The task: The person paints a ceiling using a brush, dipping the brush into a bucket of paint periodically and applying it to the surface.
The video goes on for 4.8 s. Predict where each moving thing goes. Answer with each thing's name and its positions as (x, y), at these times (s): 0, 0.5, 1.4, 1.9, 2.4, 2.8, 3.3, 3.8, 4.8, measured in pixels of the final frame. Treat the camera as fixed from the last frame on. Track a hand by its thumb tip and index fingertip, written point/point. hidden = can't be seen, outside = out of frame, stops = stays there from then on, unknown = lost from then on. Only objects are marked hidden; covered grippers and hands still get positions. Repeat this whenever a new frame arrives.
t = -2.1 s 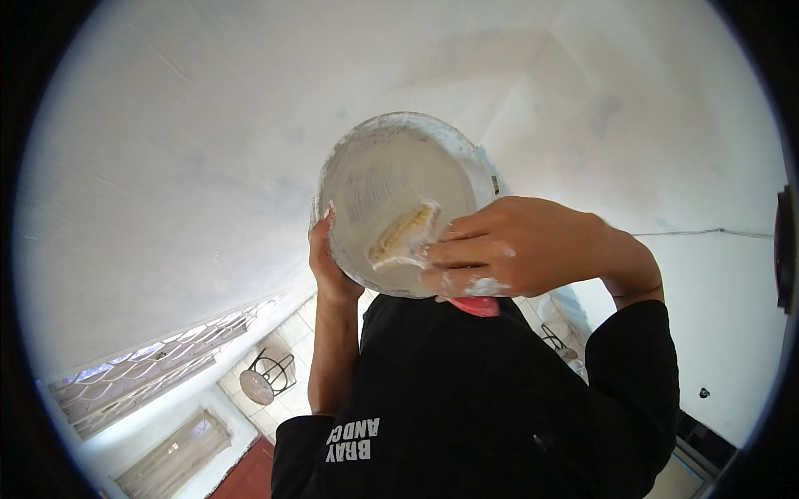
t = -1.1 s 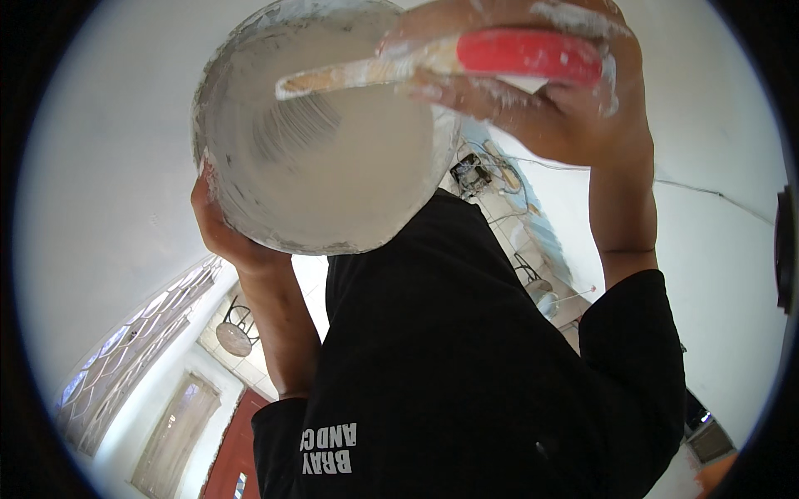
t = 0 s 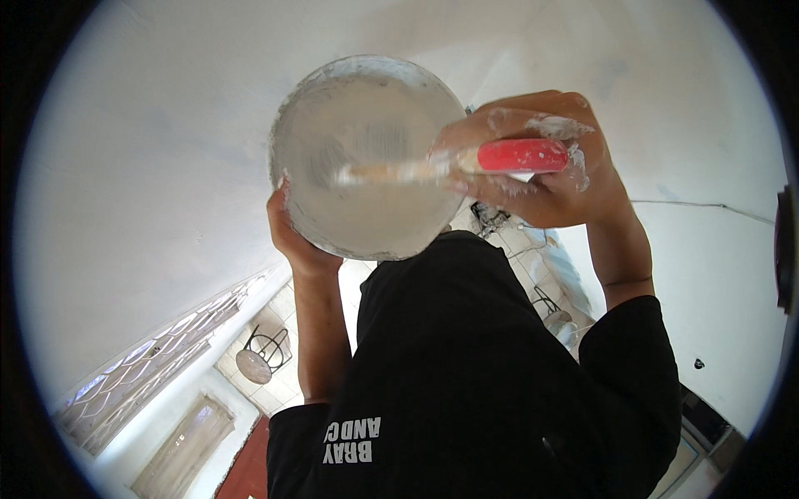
round paint bucket: (371, 158) (387, 155) (389, 152) (380, 152) (399, 119) (432, 101) (411, 115) (405, 129) (426, 140)
wide paintbrush with red-tipped handle: (437, 166) (439, 194) (443, 188) (410, 126) (454, 97) (472, 121) (493, 130) (465, 156) (481, 186)
left hand: (279, 191)/(304, 154) (301, 176)/(333, 145) (308, 180)/(334, 149) (309, 184)/(323, 150) (323, 138)/(337, 109) (353, 93)/(377, 75) (338, 101)/(364, 80) (339, 119)/(373, 97) (345, 158)/(368, 128)
right hand: (465, 196)/(441, 142) (481, 232)/(448, 211) (478, 203)/(465, 184) (448, 158)/(437, 146) (481, 126)/(472, 106) (504, 130)/(500, 110) (516, 128)/(544, 125) (472, 159)/(464, 138) (513, 206)/(498, 194)

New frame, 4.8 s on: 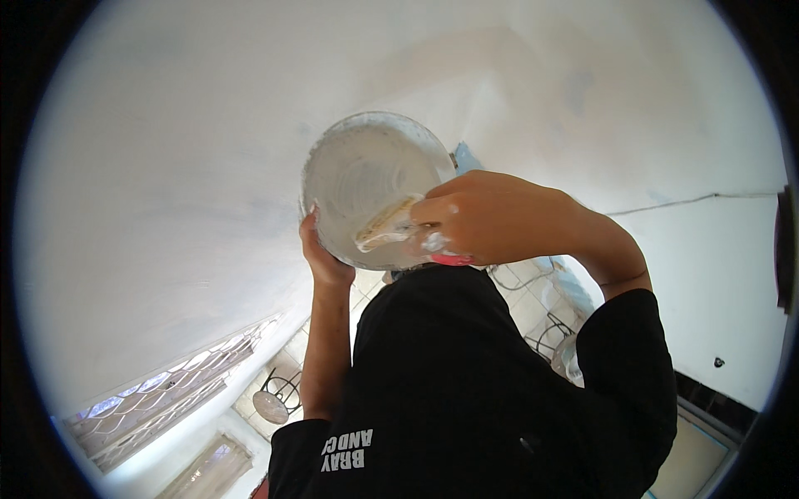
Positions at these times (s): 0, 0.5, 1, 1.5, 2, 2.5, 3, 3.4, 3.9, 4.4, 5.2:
round paint bucket: (378, 191) (379, 190) (361, 186) (367, 189) (367, 188) (371, 190) (366, 191) (367, 192) (354, 188) (358, 189) (360, 185)
wide paintbrush with red-tipped handle: (409, 228) (388, 226) (402, 179) (399, 169) (417, 151) (410, 163) (432, 150) (441, 148) (448, 124) (462, 106) (464, 105)
left hand: (308, 214)/(329, 186) (308, 207)/(335, 182) (298, 213)/(320, 187) (314, 222)/(327, 196) (308, 220)/(325, 193) (313, 221)/(328, 198) (314, 213)/(313, 192) stops
right hand: (441, 243)/(427, 233) (428, 258)/(413, 249) (431, 204)/(428, 187) (418, 193)/(413, 177) (421, 144)/(425, 140) (421, 167)/(424, 162) (449, 137)/(447, 146) (459, 132)/(459, 138) (470, 102)/(468, 115) (484, 85)/(479, 95) (503, 67)/(492, 79)

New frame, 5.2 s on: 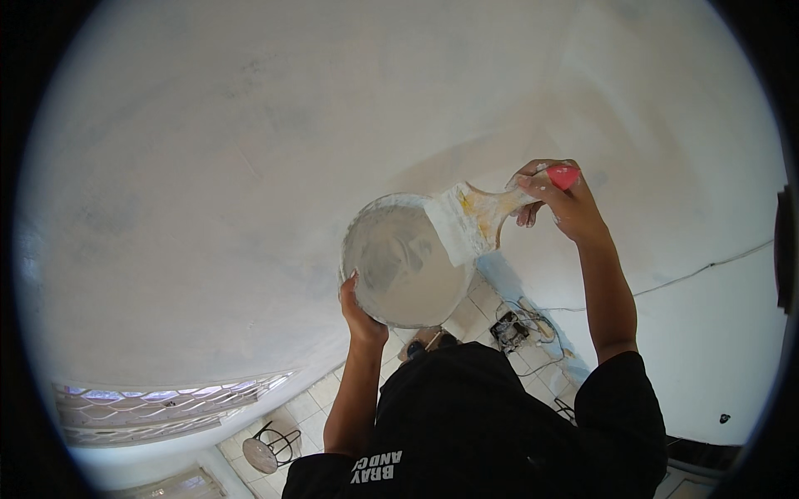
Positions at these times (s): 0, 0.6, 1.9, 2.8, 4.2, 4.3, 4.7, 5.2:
round paint bucket: (407, 261) (406, 267) (425, 305) (422, 315) (406, 314) (403, 315) (415, 329) (408, 312)
wide paintbrush with red-tipped handle: (499, 205) (505, 195) (498, 202) (489, 155) (583, 61) (589, 60) (392, 148) (546, 77)
left hand: (350, 276)/(368, 257) (353, 285)/(368, 265) (376, 361)/(380, 323) (368, 377)/(373, 327) (353, 356)/(355, 325) (367, 359)/(351, 329) (350, 365)/(346, 325) (407, 367)/(329, 338)
right hand: (529, 177)/(520, 185) (524, 164)/(520, 174) (522, 160)/(513, 170) (549, 121)/(527, 127) (605, 82)/(603, 74) (600, 82)/(603, 74) (408, 236)/(428, 208) (558, 101)/(566, 91)

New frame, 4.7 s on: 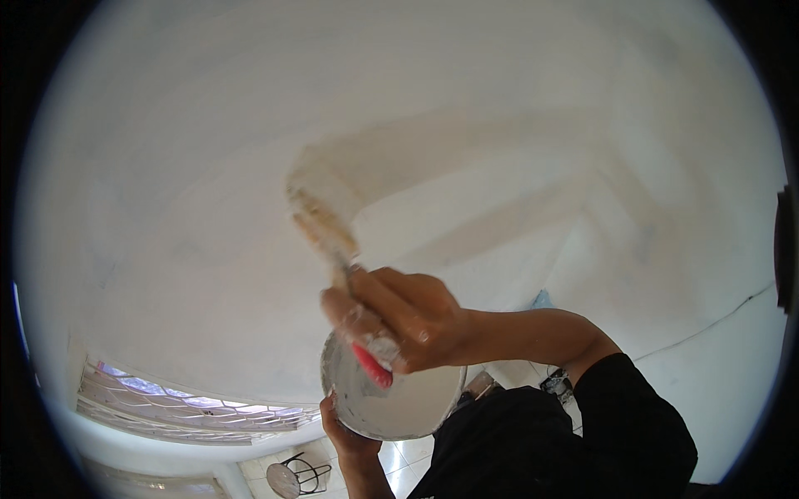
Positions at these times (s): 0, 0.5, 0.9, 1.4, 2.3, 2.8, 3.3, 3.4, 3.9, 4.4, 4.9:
wide paintbrush with red-tipped handle: (340, 264) (497, 173) (387, 219) (439, 198) (361, 231) (530, 160) (377, 231) (433, 198) (304, 267) (492, 154) (314, 296)
left hand: (336, 397)/(343, 369) (383, 408)/(329, 376) (331, 389)/(348, 366) (354, 398)/(347, 367) (337, 393)/(345, 364) (363, 402)/(330, 367) (336, 393)/(344, 367) (331, 394)/(346, 369) (339, 393)/(346, 371) (328, 393)/(355, 363) (326, 389)/(356, 363)
right hand: (353, 318)/(352, 305) (510, 195)/(516, 184) (392, 276)/(387, 249) (464, 219)/(470, 201) (387, 269)/(382, 243) (523, 198)/(528, 179) (408, 263)/(400, 245) (448, 225)/(457, 204) (319, 329)/(305, 303) (487, 179)/(497, 160) (357, 339)/(345, 317)

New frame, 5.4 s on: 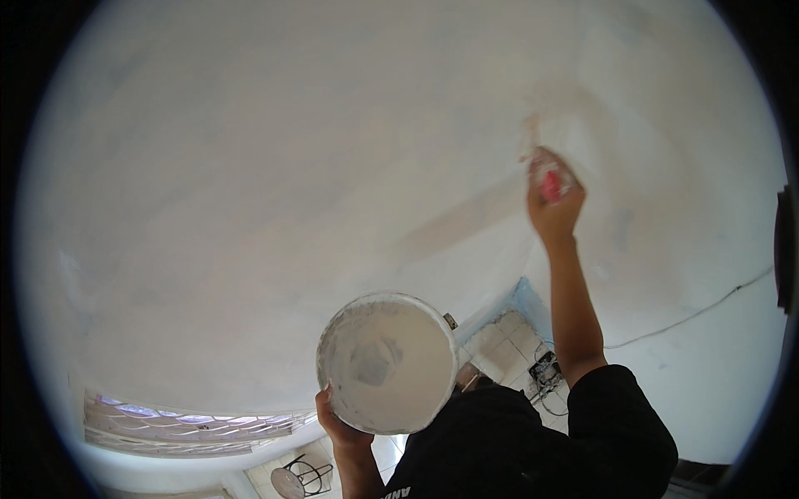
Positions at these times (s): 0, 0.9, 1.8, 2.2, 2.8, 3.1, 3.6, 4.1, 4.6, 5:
wide paintbrush with red-tipped handle: (537, 150) (548, 148) (504, 192) (489, 119) (492, 186) (512, 189) (504, 86) (508, 203) (493, 48) (531, 170)
right hand: (530, 170)/(532, 156) (556, 149)/(552, 149) (530, 193)/(520, 187) (509, 100)/(499, 106) (515, 190)/(505, 185) (527, 178)/(519, 180) (543, 102)/(526, 96) (526, 198)/(518, 199) (541, 60)/(522, 55) (557, 167)/(547, 166)

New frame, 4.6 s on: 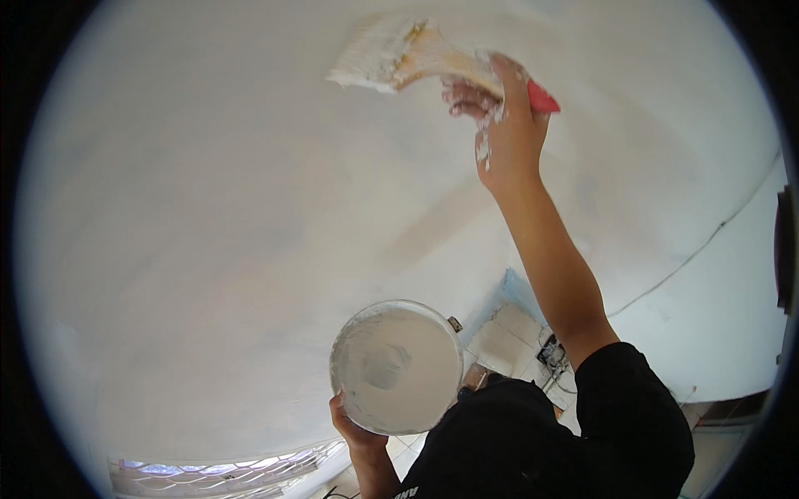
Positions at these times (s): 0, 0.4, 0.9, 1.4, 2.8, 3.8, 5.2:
round paint bucket: (396, 367) (400, 366) (402, 358) (404, 359) (393, 353) (394, 357) (356, 361)
wide paintbrush with red-tipped handle: (449, 62) (505, 171) (441, 317) (419, 326) (426, 291) (436, 257) hidden
left hand: (337, 392)/(359, 364) (345, 393)/(365, 368) (354, 388)/(371, 366) (355, 390)/(370, 367) (385, 386)/(361, 387) (354, 399)/(352, 371) (259, 391)/(301, 358)
right hand: (495, 67)/(479, 65) (529, 165)/(521, 165) (452, 282)/(452, 288) (415, 319)/(419, 318) (424, 273)/(431, 277) (439, 221)/(448, 233) unknown

